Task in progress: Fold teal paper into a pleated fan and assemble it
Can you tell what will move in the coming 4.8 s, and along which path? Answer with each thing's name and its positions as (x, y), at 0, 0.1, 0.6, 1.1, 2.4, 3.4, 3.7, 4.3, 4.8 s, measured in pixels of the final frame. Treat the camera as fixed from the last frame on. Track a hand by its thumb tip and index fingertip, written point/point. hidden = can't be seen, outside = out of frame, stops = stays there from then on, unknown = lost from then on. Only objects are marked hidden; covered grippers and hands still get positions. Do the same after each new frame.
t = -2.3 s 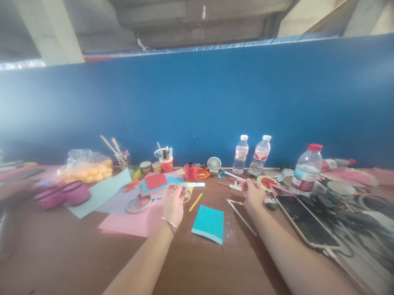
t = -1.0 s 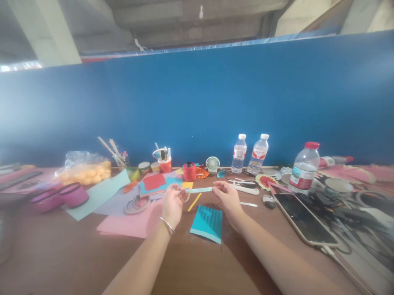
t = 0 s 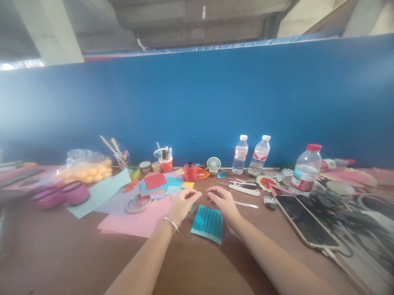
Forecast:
light blue paper strip: (193, 208) (194, 209) (194, 212) (196, 212) (197, 213) (201, 200) (201, 202) (202, 196) (207, 199)
left hand: (199, 194)/(199, 198) (199, 194)/(200, 197) (201, 197)/(202, 194) (203, 197)/(204, 200) (204, 202)/(204, 192) (201, 197)/(201, 195) (200, 198)/(202, 199) (198, 195)/(201, 197) (204, 217)/(200, 213)
right hand: (209, 194)/(207, 192) (206, 196)/(203, 197) (204, 199)/(203, 195) (207, 200)/(203, 197) (206, 201)/(202, 197) (206, 198)/(205, 199) (205, 201)/(203, 199) (206, 197)/(206, 198) (209, 199)/(210, 201)

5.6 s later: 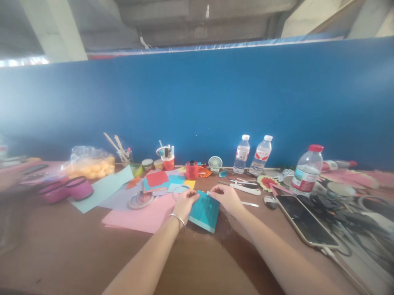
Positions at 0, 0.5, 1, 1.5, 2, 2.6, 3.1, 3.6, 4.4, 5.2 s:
teal pleated paper sheet: (204, 211) (210, 210) (215, 218) (217, 222) stops
light blue paper strip: (209, 193) (210, 193) (208, 201) (208, 204) stops
left hand: (200, 194)/(200, 196) (203, 197)/(200, 195) (207, 203)/(205, 202) (208, 208)/(206, 204) stops
right hand: (211, 193)/(211, 195) (212, 193)/(212, 196) (209, 200)/(209, 203) (209, 201)/(209, 205) stops

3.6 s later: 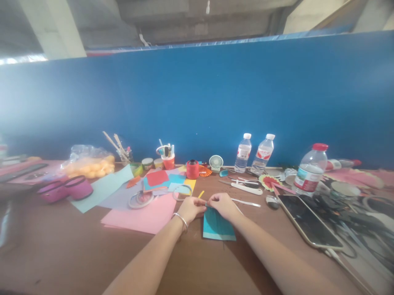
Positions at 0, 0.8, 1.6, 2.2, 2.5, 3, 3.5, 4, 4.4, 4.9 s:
teal pleated paper sheet: (219, 222) (219, 222) (219, 222) (218, 221) (216, 221) (210, 216) stops
light blue paper strip: (208, 204) (208, 204) (208, 204) (209, 203) (209, 203) (207, 198) (206, 197) stops
left hand: (210, 209)/(209, 205) (211, 209)/(208, 204) (210, 209)/(209, 204) (208, 205)/(208, 203) (206, 200)/(208, 202) (202, 195)/(203, 198) stops

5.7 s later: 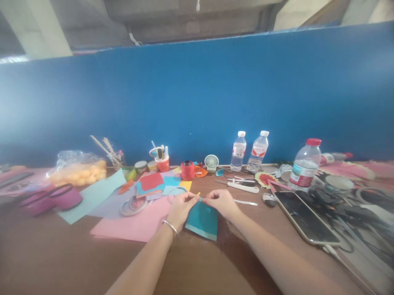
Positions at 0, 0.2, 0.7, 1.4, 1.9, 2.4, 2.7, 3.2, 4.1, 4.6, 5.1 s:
teal pleated paper sheet: (203, 219) (202, 218) (200, 216) (201, 211) (200, 210) (200, 209) (200, 209) (197, 216) stops
left hand: (198, 197)/(199, 200) (197, 196)/(197, 202) (194, 193)/(193, 200) (193, 193)/(192, 199) (193, 192)/(192, 199) (193, 192)/(194, 197) (194, 193)/(193, 198) (200, 204)/(193, 202) (193, 197)/(185, 200) stops
right hand: (204, 200)/(208, 204) (204, 201)/(207, 203) (207, 197)/(211, 202) (207, 199)/(214, 202) (207, 199)/(213, 202) (207, 199)/(213, 202) (207, 200)/(214, 203) (206, 201)/(212, 204) (207, 196)/(210, 200) (209, 197)/(216, 200) (210, 196)/(216, 200)

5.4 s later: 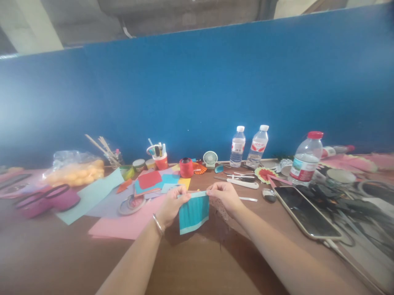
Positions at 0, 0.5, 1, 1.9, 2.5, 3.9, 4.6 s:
light blue paper strip: (197, 194) (197, 194) (197, 192) (199, 196) (198, 195) (186, 214) (187, 211)
left hand: (191, 195)/(182, 199) (191, 195)/(182, 199) (192, 195)/(185, 199) (195, 195)/(193, 195) (194, 196)/(191, 192) stops
right hand: (208, 193)/(216, 197) (208, 191)/(215, 195) (207, 190)/(216, 192) (206, 192)/(210, 196) (206, 192)/(209, 198) (207, 194)/(204, 190) (207, 194)/(206, 191)

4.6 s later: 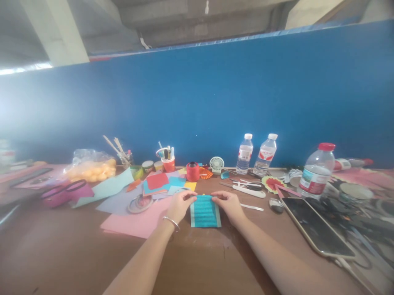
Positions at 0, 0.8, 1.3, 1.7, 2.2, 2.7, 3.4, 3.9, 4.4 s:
teal pleated paper sheet: (205, 211) (205, 212) (206, 212) (207, 211) (207, 211) (208, 218) (209, 220) stops
light blue paper strip: (193, 214) (193, 213) (194, 214) (195, 213) (194, 212) (195, 219) (196, 225) stops
left hand: (196, 198)/(197, 195) (196, 196)/(197, 199) (195, 198)/(197, 199) (195, 199)/(196, 196) (194, 197)/(195, 196) (195, 204)/(197, 205) (200, 208)/(202, 210) (202, 211)/(201, 212) (202, 211)/(203, 209)
right hand: (213, 199)/(212, 195) (215, 198)/(214, 197) (215, 201)/(213, 195) (216, 200)/(214, 194) (217, 196)/(215, 195) (218, 203)/(214, 205) (215, 205)/(212, 208) (215, 209)/(215, 211) (215, 209)/(212, 209)

